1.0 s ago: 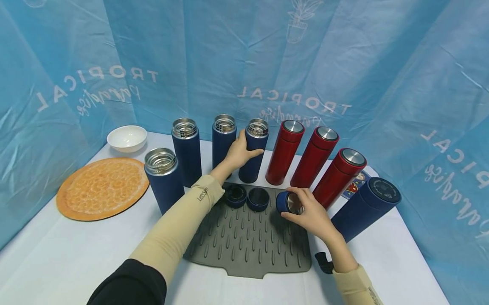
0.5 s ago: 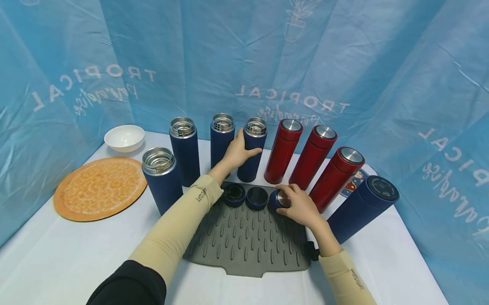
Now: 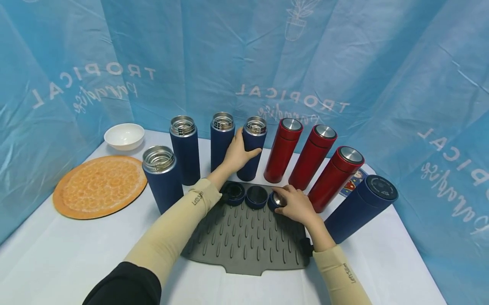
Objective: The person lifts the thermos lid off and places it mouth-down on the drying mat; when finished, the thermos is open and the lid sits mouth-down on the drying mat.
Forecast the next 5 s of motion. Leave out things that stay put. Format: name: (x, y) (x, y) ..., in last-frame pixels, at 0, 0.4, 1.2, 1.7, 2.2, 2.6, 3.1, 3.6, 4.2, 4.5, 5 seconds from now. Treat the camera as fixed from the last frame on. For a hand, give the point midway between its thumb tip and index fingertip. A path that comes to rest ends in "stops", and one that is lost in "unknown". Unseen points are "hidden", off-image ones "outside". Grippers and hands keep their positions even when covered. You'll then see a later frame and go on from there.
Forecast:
glossy red thermos: (281, 154) (281, 154) (281, 154) (281, 154) (281, 152) (282, 153) (282, 151) (284, 165) (275, 192) (275, 206) (276, 213)
glossy red lid with steel top: (290, 128) (290, 128) (290, 128) (290, 128) (290, 128) (291, 128) (292, 127) (289, 128) (256, 167) (242, 186) (235, 198)
left hand: (246, 137) (237, 152) (216, 185) unknown
right hand: (268, 199) (267, 200) (269, 191) (281, 154) (281, 142) (280, 142) (280, 141) (277, 148) (261, 181) (254, 197) (248, 206)

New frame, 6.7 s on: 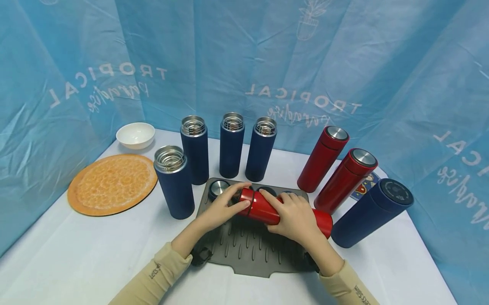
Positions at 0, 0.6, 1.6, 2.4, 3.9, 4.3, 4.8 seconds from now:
left hand: (245, 192) (246, 192) (243, 207) (242, 197) (240, 189) (240, 203) (240, 197)

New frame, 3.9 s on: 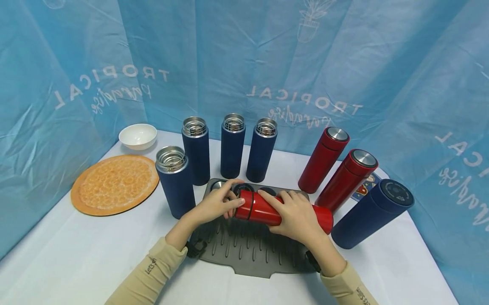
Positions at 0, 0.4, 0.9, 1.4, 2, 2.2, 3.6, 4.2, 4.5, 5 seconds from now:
left hand: (240, 190) (241, 203) (240, 197) (240, 192) (241, 204) (241, 201) (239, 204) (239, 192) (239, 205) (237, 200)

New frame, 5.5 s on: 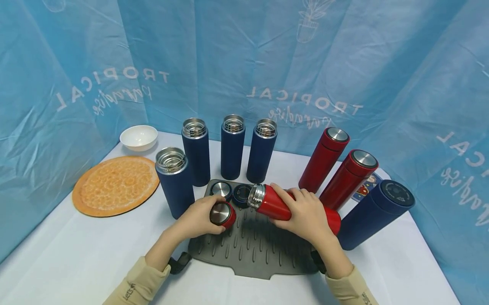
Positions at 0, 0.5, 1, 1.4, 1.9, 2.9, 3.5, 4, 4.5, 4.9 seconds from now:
glossy red thermos: (292, 208) (293, 189) (299, 165) (294, 156) stops
glossy red lid with steel top: (222, 214) (217, 223) stops
left hand: (221, 212) (216, 222) stops
right hand: (267, 202) (280, 181) (294, 153) (291, 146) (287, 146) (300, 150) (321, 153) (322, 152) (323, 148) (318, 144)

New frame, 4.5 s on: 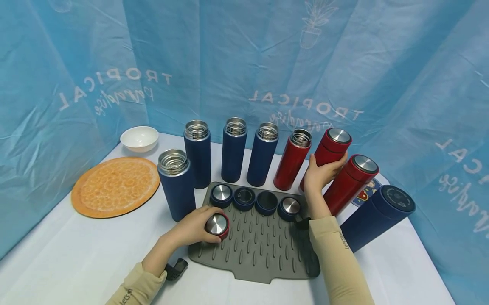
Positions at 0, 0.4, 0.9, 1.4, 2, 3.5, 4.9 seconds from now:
matte red thermos: (323, 164) (319, 163) (295, 176) (290, 197) (286, 206) stops
matte red lid with steel top: (337, 140) (334, 137) (290, 150) (248, 188) (240, 201) (241, 202) (239, 207)
left hand: (218, 225) (218, 225) (218, 225) (219, 222) (237, 203) (238, 198) (237, 197)
right hand: (324, 152) (320, 149) (288, 164) (261, 192) (253, 204) (255, 206) (254, 209)

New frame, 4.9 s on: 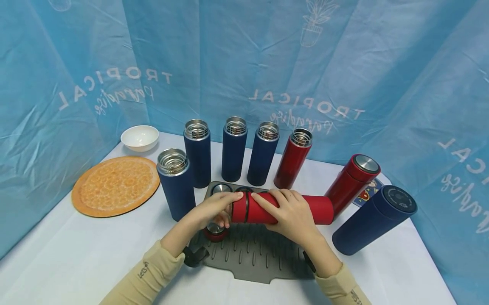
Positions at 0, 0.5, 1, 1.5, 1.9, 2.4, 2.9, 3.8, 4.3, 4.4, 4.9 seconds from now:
matte red thermos: (288, 208) (291, 208) (291, 207) (291, 207) (292, 207) (291, 208) (291, 208) (294, 198) (301, 191) stops
matte red lid with steel top: (239, 207) (242, 203) (241, 202) (241, 203) (241, 202) (239, 205) (240, 205) (233, 194) (245, 220) (246, 223) (246, 232)
left hand: (237, 197) (239, 203) (236, 191) (239, 203) (239, 197) (240, 192) (239, 205) (230, 190) (244, 218) (244, 222) (243, 232)
right hand: (254, 209) (256, 206) (255, 207) (256, 206) (257, 207) (255, 208) (257, 207) (271, 191) (287, 181) stops

